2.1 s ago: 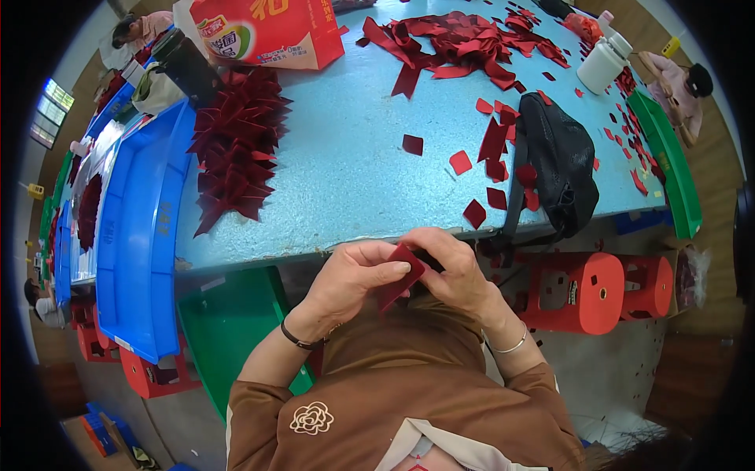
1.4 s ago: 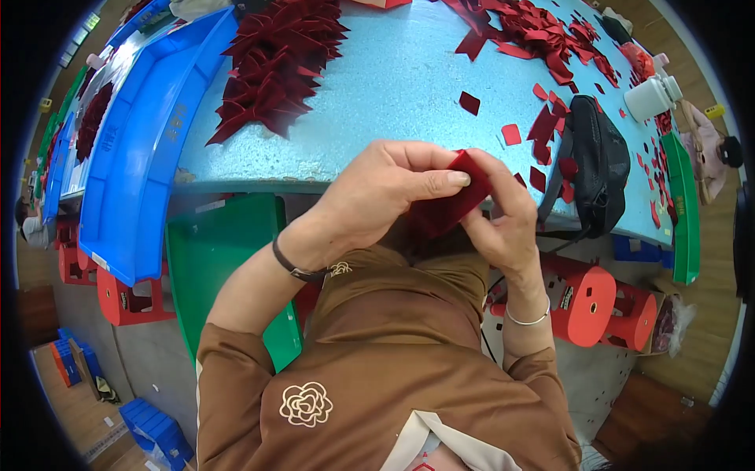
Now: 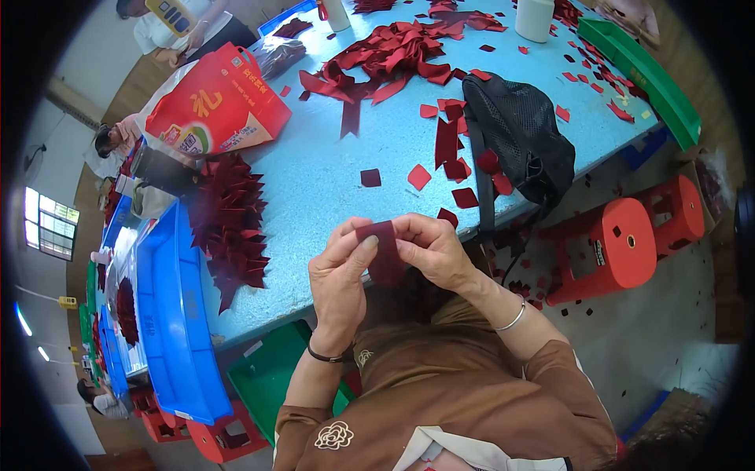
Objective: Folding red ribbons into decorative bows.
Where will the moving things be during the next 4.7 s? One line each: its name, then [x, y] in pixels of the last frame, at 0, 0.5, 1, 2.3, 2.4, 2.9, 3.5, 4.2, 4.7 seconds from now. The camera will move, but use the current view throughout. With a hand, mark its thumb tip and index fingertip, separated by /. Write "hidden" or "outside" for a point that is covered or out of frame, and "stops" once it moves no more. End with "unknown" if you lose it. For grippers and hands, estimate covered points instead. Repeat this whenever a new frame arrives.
dark red ribbon: [382, 250] [392, 234] [376, 253] [347, 282] [344, 287] [357, 289] [354, 278] [347, 281] [336, 287]
left hand: [369, 242]/[372, 225] [382, 232]/[379, 213] [344, 244]/[357, 230] [321, 262]/[333, 252] [326, 268]/[337, 259] [339, 286]/[351, 279] [347, 285]/[345, 270] [345, 278]/[340, 263] [305, 275]/[325, 265]
right hand: [392, 241]/[381, 234] [406, 234]/[397, 222] [383, 248]/[377, 245] [364, 289]/[367, 280] [367, 289]/[367, 277] [378, 277]/[370, 271] [368, 271]/[362, 266] [357, 275]/[349, 269] [337, 280]/[333, 277]

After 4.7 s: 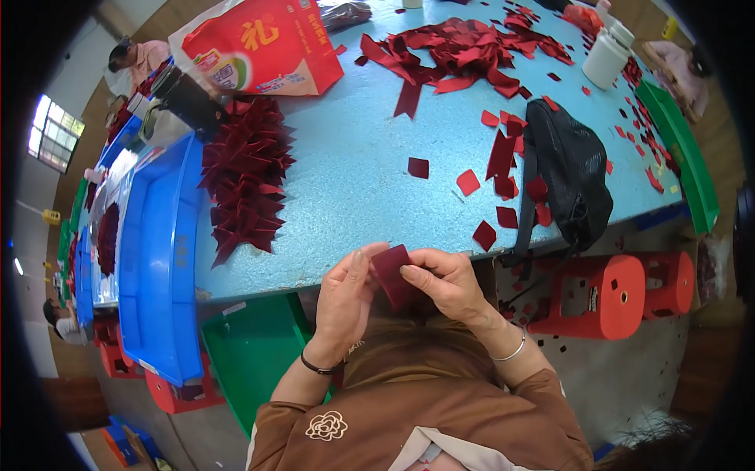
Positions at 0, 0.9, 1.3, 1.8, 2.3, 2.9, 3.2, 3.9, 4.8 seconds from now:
dark red ribbon: [395, 276] [373, 296] [380, 293] [377, 289] [381, 294] [384, 290] [390, 291] [374, 228] [391, 191]
left hand: [360, 252]/[382, 246] [365, 289]/[371, 276] [369, 282]/[375, 270] [372, 281]/[377, 269] [380, 295]/[379, 284] [379, 290]/[381, 273] [373, 287]/[373, 275] [350, 228]/[358, 214] [356, 191]/[371, 187]
right hand: [404, 269]/[396, 263] [386, 287]/[379, 282] [394, 280]/[385, 276] [387, 288]/[383, 281] [389, 289]/[389, 282] [400, 276]/[389, 276] [408, 285]/[403, 277] [407, 222]/[404, 216] [440, 194]/[426, 178]

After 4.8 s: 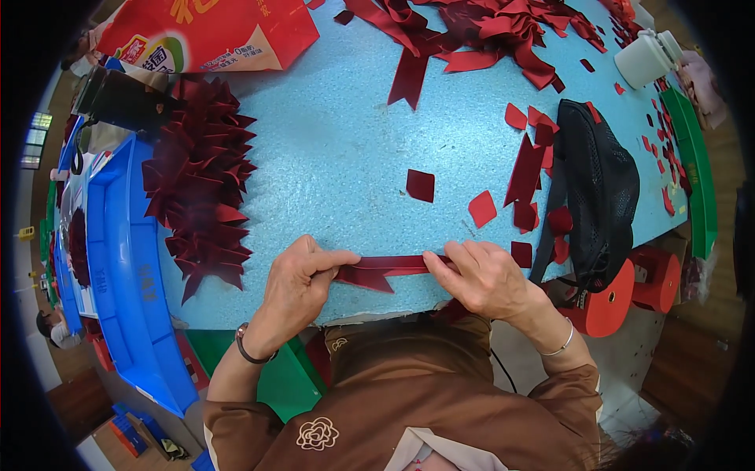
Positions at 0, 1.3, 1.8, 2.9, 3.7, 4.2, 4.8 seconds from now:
dark red ribbon: [383, 268] [364, 321] [342, 299] [347, 288] [358, 300] [363, 313] [363, 331]
left hand: [333, 265]/[354, 259] [313, 301]/[330, 295] [316, 291]/[327, 272] [327, 291]/[334, 282] [334, 302]/[346, 289] [333, 313]/[346, 301] [326, 332]/[339, 306]
right hand: [452, 270]/[436, 252] [466, 346]/[475, 337] [344, 290]/[344, 283] [358, 284]/[369, 273] [374, 285]/[376, 280] unknown

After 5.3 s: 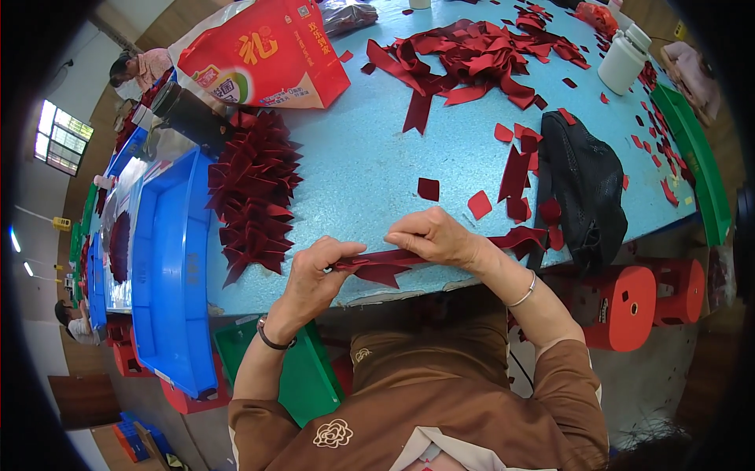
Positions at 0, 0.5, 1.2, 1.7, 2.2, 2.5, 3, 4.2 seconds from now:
dark red ribbon: [383, 264] [374, 278] [362, 345] [358, 356] [355, 351] [364, 341] [352, 316] [533, 259]
left hand: [353, 266]/[362, 245] [348, 280]/[355, 261] [343, 347]/[353, 324] [340, 356]/[346, 337] [343, 348]/[343, 331] [350, 334]/[349, 315] [349, 309]/[355, 300] [511, 248]/[518, 238]
right hand: [393, 231]/[396, 236] [393, 267]/[393, 261] [374, 327]/[370, 317] [365, 337]/[365, 328] [354, 336]/[361, 329] [359, 329]/[362, 322] [358, 329]/[352, 324] [540, 287]/[545, 263]

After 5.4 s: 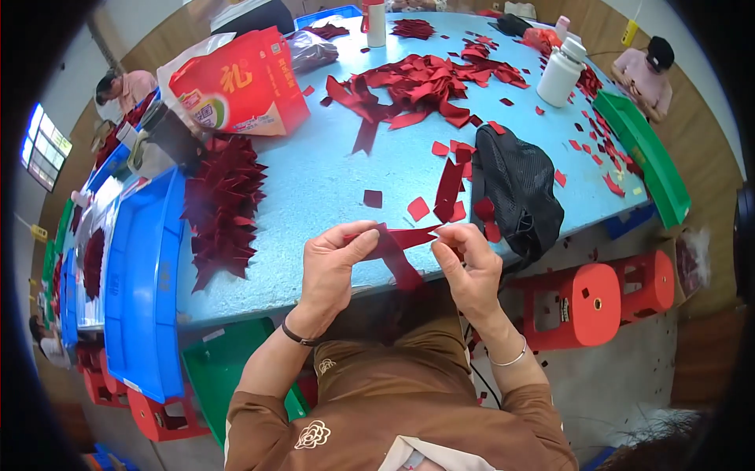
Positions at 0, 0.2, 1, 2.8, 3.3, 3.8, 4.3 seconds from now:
dark red ribbon: [395, 245] [368, 259] [323, 261] [337, 322] [338, 330] [337, 310] [311, 306]
left hand: [369, 233]/[371, 221] [346, 246]/[349, 234] [308, 245]/[311, 235] [321, 326]/[318, 311] [324, 337]/[323, 324] [326, 316]/[326, 312] [308, 305]/[304, 293]
right hand: [433, 248]/[436, 235] [390, 269]/[394, 249] [324, 293]/[322, 291] [363, 313]/[357, 300] [352, 315]/[356, 315] [350, 300]/[350, 295] [320, 302]/[322, 296]

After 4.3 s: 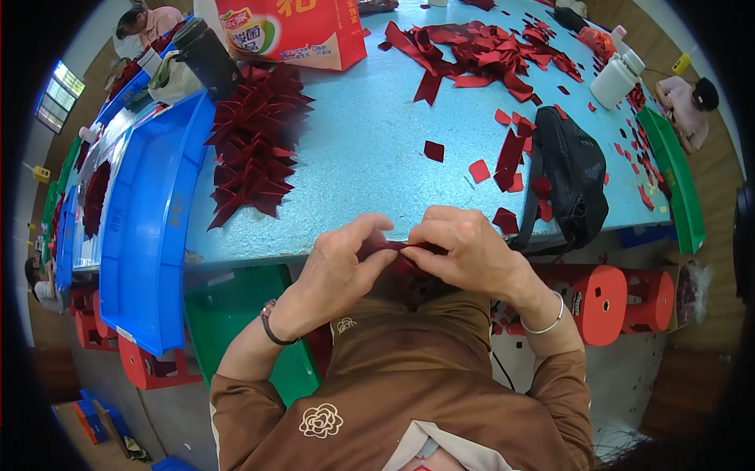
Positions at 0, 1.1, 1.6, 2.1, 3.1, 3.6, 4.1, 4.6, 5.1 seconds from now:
dark red ribbon: [399, 254] [402, 245] [435, 241] [454, 241] [466, 230] [451, 245] [440, 253] [448, 229] [449, 232]
left hand: [391, 253]/[390, 238] [394, 232]/[391, 198] [434, 238]/[438, 191] [452, 247]/[462, 186] [452, 249]/[439, 199] [444, 227]/[449, 216] [439, 223]/[438, 225] [426, 240]/[423, 219] [443, 250]/[431, 233]
right hand: [412, 251]/[417, 243] [414, 252]/[416, 226] [443, 246]/[442, 225] [457, 244]/[453, 221] [478, 232]/[469, 214] [460, 238]/[451, 220] [446, 248]/[445, 218] [456, 231]/[453, 211] [457, 236]/[459, 216]

